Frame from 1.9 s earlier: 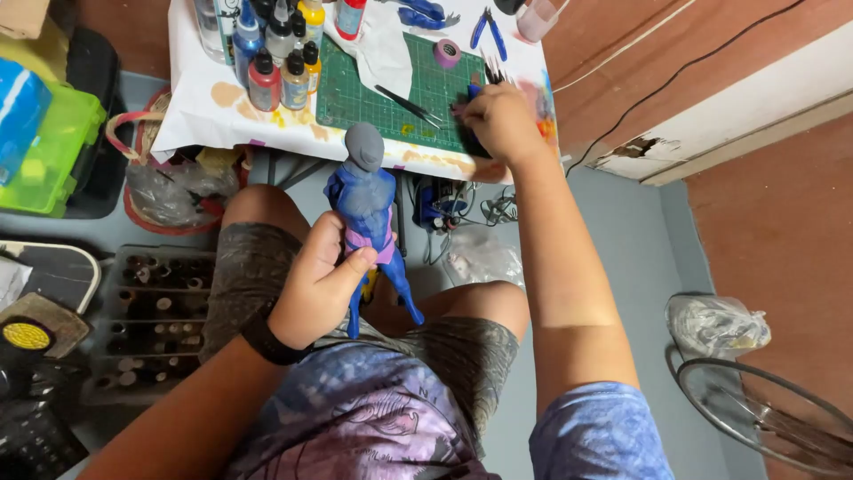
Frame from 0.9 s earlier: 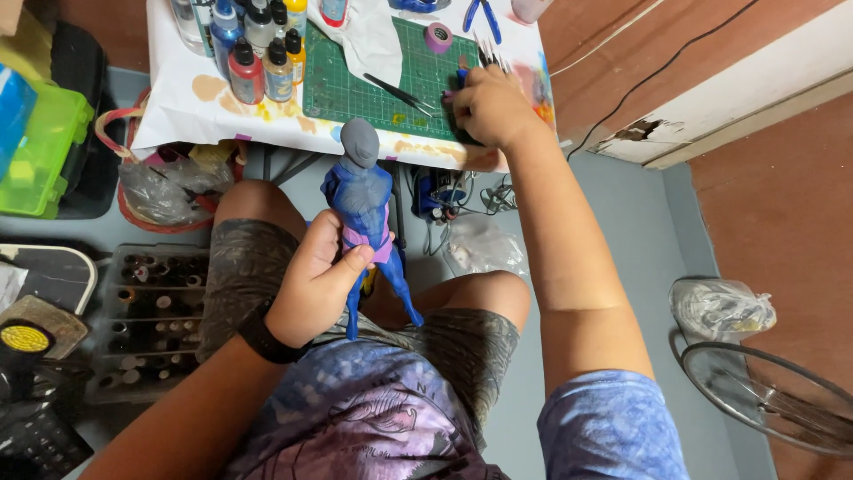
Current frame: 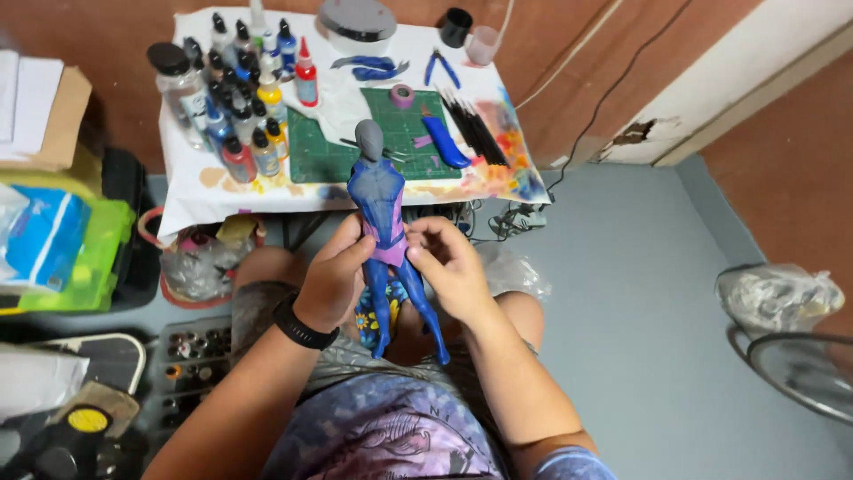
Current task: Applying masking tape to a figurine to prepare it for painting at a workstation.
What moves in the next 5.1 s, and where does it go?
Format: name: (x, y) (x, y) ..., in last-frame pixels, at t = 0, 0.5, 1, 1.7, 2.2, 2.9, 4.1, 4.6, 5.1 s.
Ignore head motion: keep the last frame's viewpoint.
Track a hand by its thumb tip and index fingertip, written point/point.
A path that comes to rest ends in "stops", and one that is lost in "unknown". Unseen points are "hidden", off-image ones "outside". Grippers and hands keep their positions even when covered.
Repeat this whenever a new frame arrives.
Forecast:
blue figurine with grey head: (385, 237) (404, 233) (410, 225) (409, 236) (398, 240) (366, 239) (380, 253) stops
strip of purple masking tape: (422, 140) (422, 140) (422, 140) (422, 140) (422, 140) (422, 140) (419, 145) (424, 136) (437, 112)
left hand: (375, 236)/(386, 205) (396, 229)/(403, 210) (404, 227)/(415, 203) (390, 259)/(413, 243) (383, 304)/(384, 284) (383, 257)/(384, 238) (384, 268)/(398, 262) stops
right hand: (410, 250)/(412, 225) (427, 229)/(419, 221) (425, 267)/(419, 247) (420, 282)/(403, 287) (406, 287)/(394, 287) (416, 249)/(411, 245) (421, 137)/(411, 144) (420, 133)/(426, 141) (440, 102)/(439, 106)

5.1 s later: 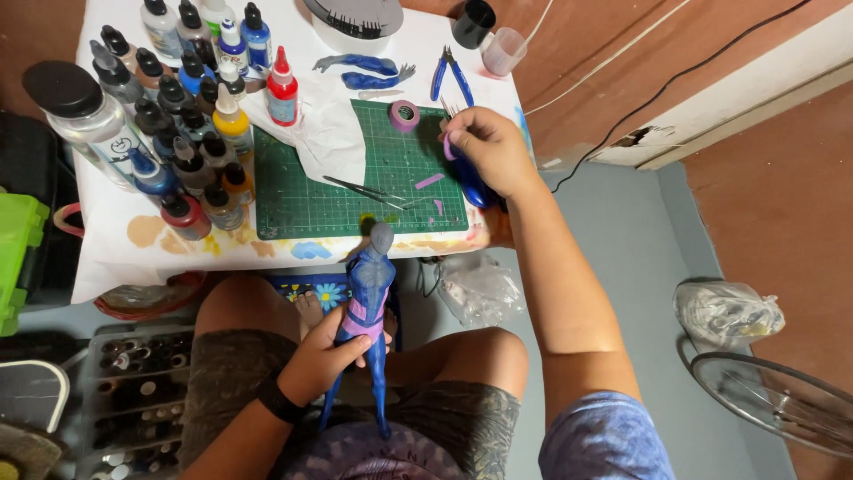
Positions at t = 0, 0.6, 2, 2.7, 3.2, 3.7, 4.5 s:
blue figurine with grey head: (365, 312) (402, 337) (427, 328) (456, 362) (465, 348) (467, 356) (466, 371)
strip of purple masking tape: (448, 145) (494, 277) (531, 338) (517, 479) outside (501, 461) (483, 429)
left hand: (370, 337)/(382, 319) (407, 367)/(414, 310) (427, 345)/(436, 310) (445, 390)/(459, 332) (442, 368)/(453, 322) (451, 376)/(461, 326) (459, 388)/(463, 329)
right hand: (452, 134)/(451, 139) (521, 286)/(524, 250) (527, 372)/(539, 329) (518, 448)/(529, 440) (507, 443)/(514, 440) (500, 429)/(504, 422) (479, 401)/(489, 384)

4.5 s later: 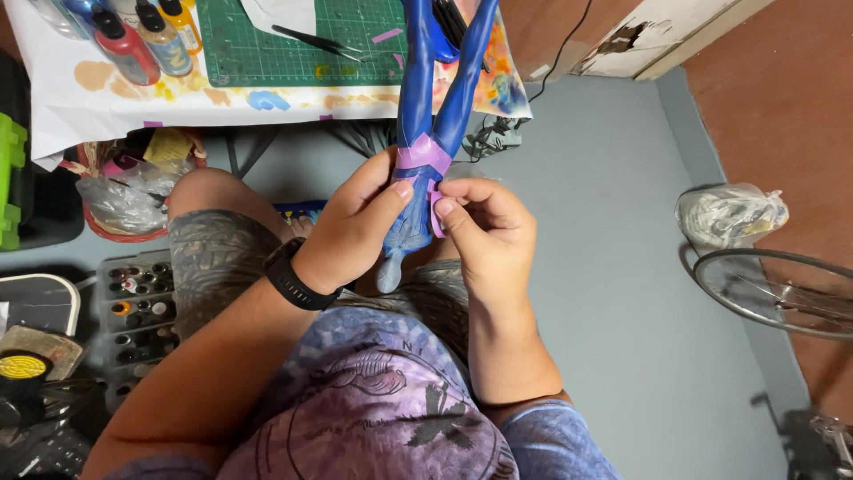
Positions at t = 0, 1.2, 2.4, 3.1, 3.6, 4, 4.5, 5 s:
blue figurine with grey head: (418, 171) (412, 180) (410, 181) (411, 175) (415, 183) (419, 192) (425, 200) (429, 202)
strip of purple masking tape: (436, 215) (430, 218) (424, 216) (420, 222) (424, 232) (426, 241) (430, 243) (431, 245)
left hand: (409, 177)/(416, 137) (409, 189)/(407, 137) (407, 187)/(408, 137) (397, 186)/(408, 144) (408, 206)/(411, 154) (409, 208)/(419, 157) (418, 216)/(428, 169) (423, 219)/(437, 171)
right hand: (435, 201)/(443, 184) (432, 198)/(457, 175) (423, 198)/(438, 181) (424, 240)/(432, 218) (427, 243)/(423, 231) (431, 247)/(423, 238) (433, 248)/(427, 244) (436, 254)/(428, 249)

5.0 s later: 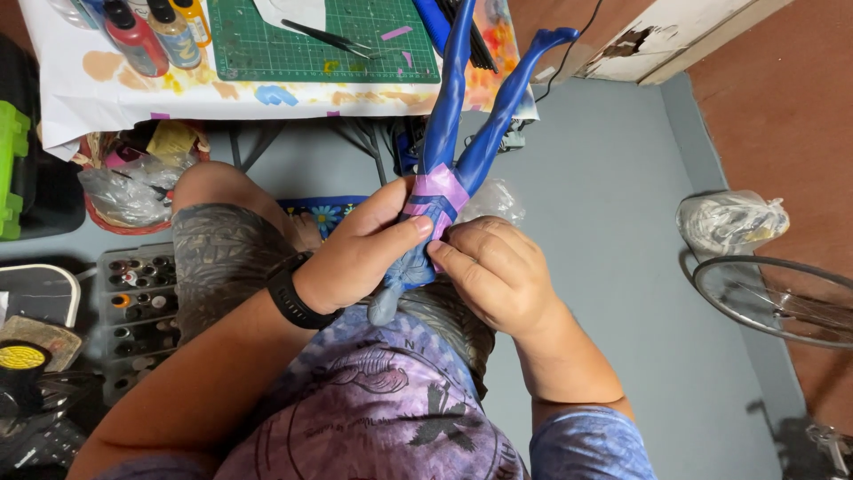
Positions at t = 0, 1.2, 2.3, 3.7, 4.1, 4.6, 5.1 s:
blue figurine with grey head: (433, 203) (432, 206) (432, 211) (419, 192) (401, 189) (395, 182) (398, 180)
strip of purple masking tape: (436, 247) (434, 248) (434, 253) (428, 239) (421, 228) (414, 221) (415, 218)
left hand: (428, 220)/(442, 173) (424, 224)/(439, 183) (424, 228)/(442, 189) (415, 221)/(420, 166) (407, 218)/(396, 159) (410, 208)/(398, 173) (413, 206)/(405, 175)
right hand: (441, 256)/(432, 250) (439, 260)/(433, 256) (438, 269)/(433, 257) (438, 277)/(449, 249) (414, 244)/(437, 239) (416, 236)/(426, 243) (426, 224)/(433, 242)

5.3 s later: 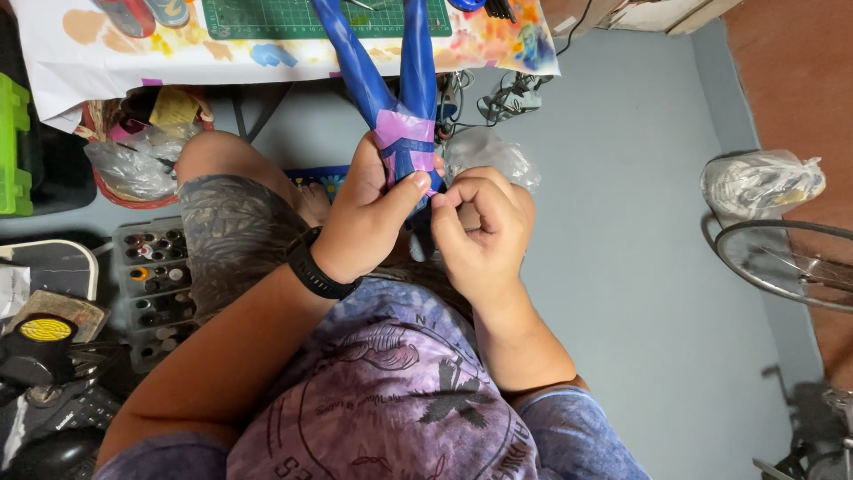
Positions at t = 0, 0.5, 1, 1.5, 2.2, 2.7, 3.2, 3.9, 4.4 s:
left hand: (423, 175)/(413, 138) (418, 163)/(407, 129) (421, 167)/(401, 123) (417, 169)/(399, 121) (414, 171)/(399, 120) (418, 171)/(403, 120) (411, 173)/(402, 122) (412, 179)/(398, 117) (413, 178)/(401, 125)

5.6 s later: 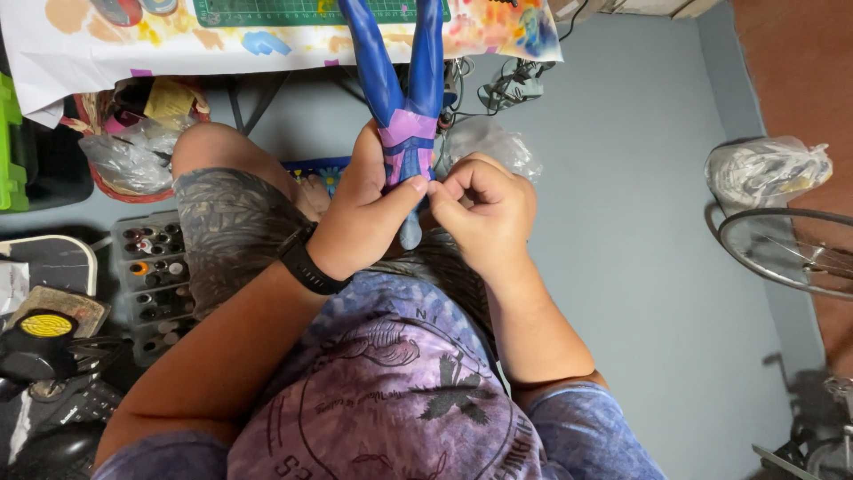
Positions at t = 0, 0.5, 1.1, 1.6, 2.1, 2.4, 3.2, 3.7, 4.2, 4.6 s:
left hand: (421, 178)/(393, 112) (423, 173)/(403, 122) (427, 175)/(399, 115) (428, 175)/(398, 112) (426, 182)/(394, 113) (423, 172)/(390, 104) (418, 174)/(399, 116) (419, 167)/(399, 111) (422, 177)/(410, 123) (408, 172)/(412, 127)
right hand: (432, 177)/(453, 202) (452, 178)/(444, 195) (439, 190)/(443, 203) (436, 193)/(441, 205) (430, 183)/(440, 199) (430, 177)/(443, 191) (437, 200)/(425, 186) (451, 204)/(446, 184) (445, 216)/(433, 192) (449, 218)/(435, 174)

